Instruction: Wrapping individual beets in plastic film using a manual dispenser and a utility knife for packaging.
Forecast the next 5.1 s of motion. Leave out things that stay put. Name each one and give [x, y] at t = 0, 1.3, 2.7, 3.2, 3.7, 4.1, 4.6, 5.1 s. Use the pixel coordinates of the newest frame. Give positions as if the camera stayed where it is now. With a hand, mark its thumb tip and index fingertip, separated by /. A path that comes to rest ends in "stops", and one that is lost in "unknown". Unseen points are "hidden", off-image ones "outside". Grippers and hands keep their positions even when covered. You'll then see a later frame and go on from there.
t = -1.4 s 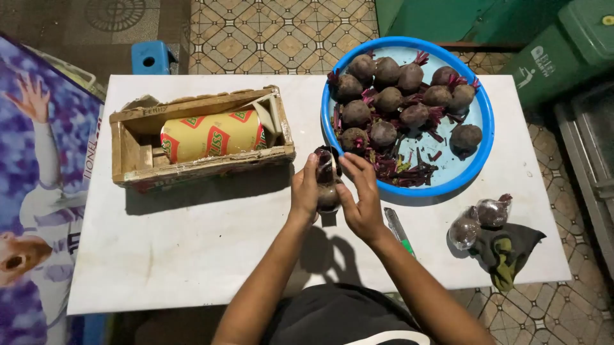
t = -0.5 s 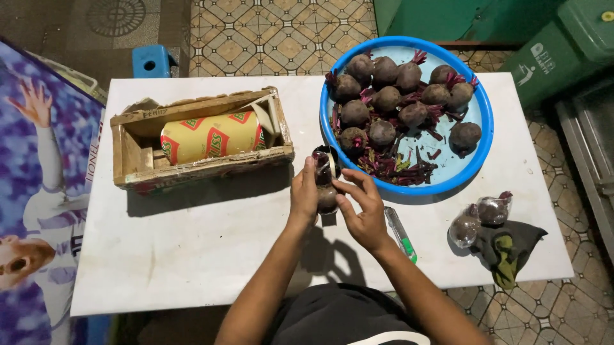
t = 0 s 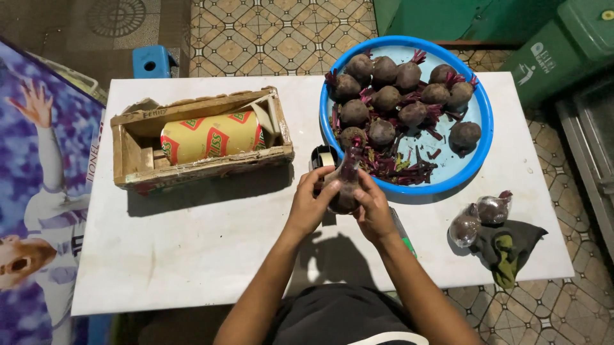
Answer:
plastic-wrapped beet with long stem: [344, 191] [328, 182] [323, 130] [325, 132] [330, 134] [327, 131] [331, 163] [326, 183]
left hand: [338, 184]/[333, 167] [347, 198]/[319, 167] [339, 137]/[312, 121] [342, 139]/[314, 122] [345, 142]/[318, 121] [343, 140]/[317, 123] [348, 176]/[327, 141] [346, 196]/[329, 158]
right hand: [354, 190]/[352, 168] [346, 181]/[344, 165] [327, 200]/[327, 200] [326, 219]/[323, 222] [326, 222]/[329, 225] [335, 224]/[336, 225] [346, 148]/[355, 162] [336, 150]/[355, 162]

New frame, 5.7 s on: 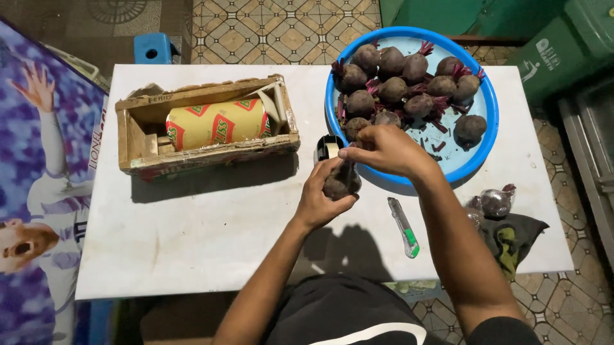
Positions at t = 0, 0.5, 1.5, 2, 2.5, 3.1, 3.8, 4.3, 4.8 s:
plastic-wrapped beet with long stem: [341, 182] [344, 188] [346, 192] [345, 195] [352, 208] [347, 219] [342, 224] [325, 217] [324, 207]
left hand: [355, 197]/[345, 161] [355, 206]/[348, 167] [357, 210]/[352, 173] [355, 215]/[352, 177] [356, 231]/[360, 195] [336, 241]/[370, 207] [323, 239]/[366, 203] [300, 227]/[353, 196] [301, 220]/[347, 183]
right hand: [343, 152]/[369, 160] [352, 131]/[359, 162] [365, 155]/[364, 161] [357, 160]/[352, 166] [366, 179]/[355, 183] [367, 196]/[342, 169] [360, 175]/[355, 178] [364, 156]/[340, 139] [337, 180]/[334, 155]

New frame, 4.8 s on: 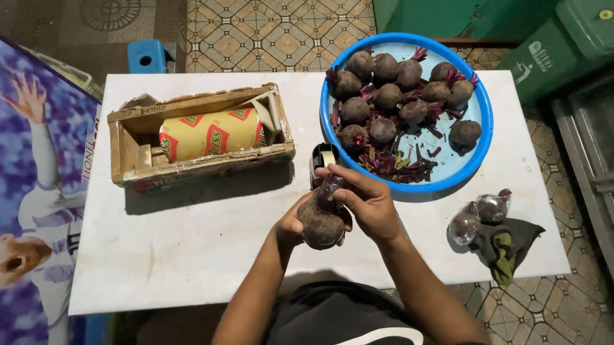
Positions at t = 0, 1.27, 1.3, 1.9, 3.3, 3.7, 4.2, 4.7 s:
plastic-wrapped beet with long stem: [321, 219] [326, 205] [325, 202] [319, 190] [347, 199] [424, 204] [500, 192] [520, 173]
left hand: [299, 233]/[345, 194] [329, 221]/[332, 182] [330, 220]/[332, 185] [329, 204]/[316, 168] [338, 205]/[328, 175] [426, 216]/[416, 184] [511, 204]/[501, 174] [527, 175]/[512, 158]
right hand: [334, 192]/[330, 166] [326, 181]/[318, 167] [324, 181]/[317, 167] [336, 180]/[330, 156] [354, 217]/[365, 194] [422, 221]/[433, 200] [490, 209]/[508, 197] [512, 183]/[523, 179]

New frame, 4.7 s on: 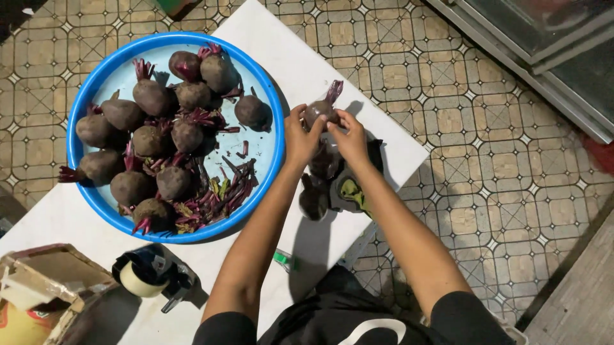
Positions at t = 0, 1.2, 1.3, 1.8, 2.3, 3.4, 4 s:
round dark beet with short stem: [250, 110] [253, 107] [251, 107] [234, 127] [201, 238] outside outside
left hand: [323, 117]/[303, 106] [258, 111]/[232, 93] [260, 113]/[233, 99] [247, 128]/[220, 121] [217, 238]/[185, 226] outside outside
right hand: [326, 123]/[333, 110] [275, 115]/[270, 99] [268, 117]/[263, 101] [254, 134]/[236, 115] [222, 236]/[201, 228] outside outside/[77, 344]

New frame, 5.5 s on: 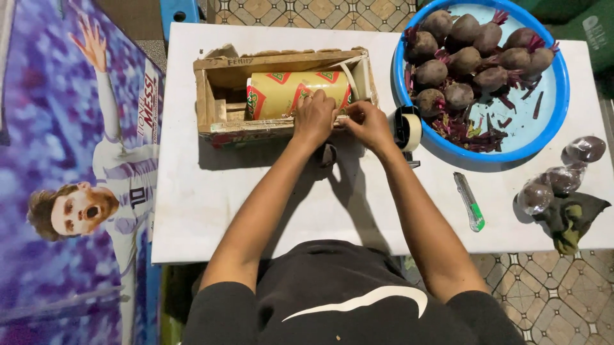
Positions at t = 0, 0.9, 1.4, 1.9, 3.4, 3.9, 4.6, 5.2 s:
round dark beet with short stem: [325, 155] [325, 155] [325, 155] [325, 155] [320, 160] [317, 169] [318, 135] [313, 131]
left hand: [338, 112]/[330, 110] [317, 114]/[318, 88] [279, 98]/[278, 94] [271, 100]/[269, 99] [339, 113]/[341, 109] [334, 109]/[335, 106] [337, 103]/[335, 104] [340, 90]/[338, 92]
right hand: [339, 122]/[347, 110] [333, 112]/[330, 109] [332, 110]/[330, 108] [344, 109]/[341, 106] [319, 151]/[341, 150] [316, 179]/[320, 155] [307, 129]/[318, 117] [304, 126]/[311, 117]

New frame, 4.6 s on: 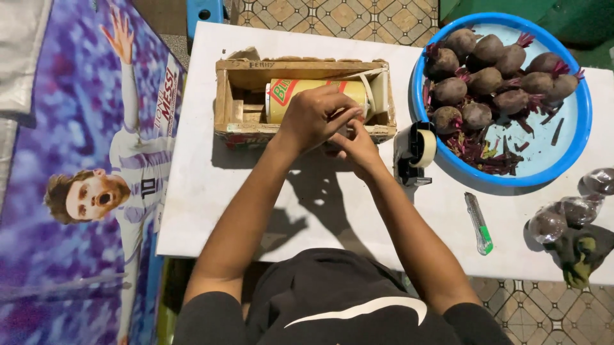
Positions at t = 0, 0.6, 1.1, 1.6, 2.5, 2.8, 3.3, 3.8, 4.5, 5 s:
round dark beet with short stem: [336, 141] [331, 136] hidden hidden [320, 118] [322, 120] [319, 122] [320, 121] [329, 118] [325, 116]
left hand: [359, 111]/[357, 111] [364, 98]/[361, 100] [369, 94]/[363, 95] [370, 92]/[361, 93] [345, 167]/[340, 167] [339, 167]/[334, 166] [324, 162]/[321, 158] [294, 173]/[300, 163] [332, 107]/[326, 123] [333, 117]/[321, 117]
right hand: [324, 134]/[336, 122] [322, 130]/[329, 122] [318, 124]/[324, 109] [326, 112]/[340, 125] [349, 120]/[337, 117] [340, 106]/[333, 116] [320, 115]/[328, 120] [320, 117]/[323, 120] [326, 132]/[337, 102] [361, 145]/[354, 139]

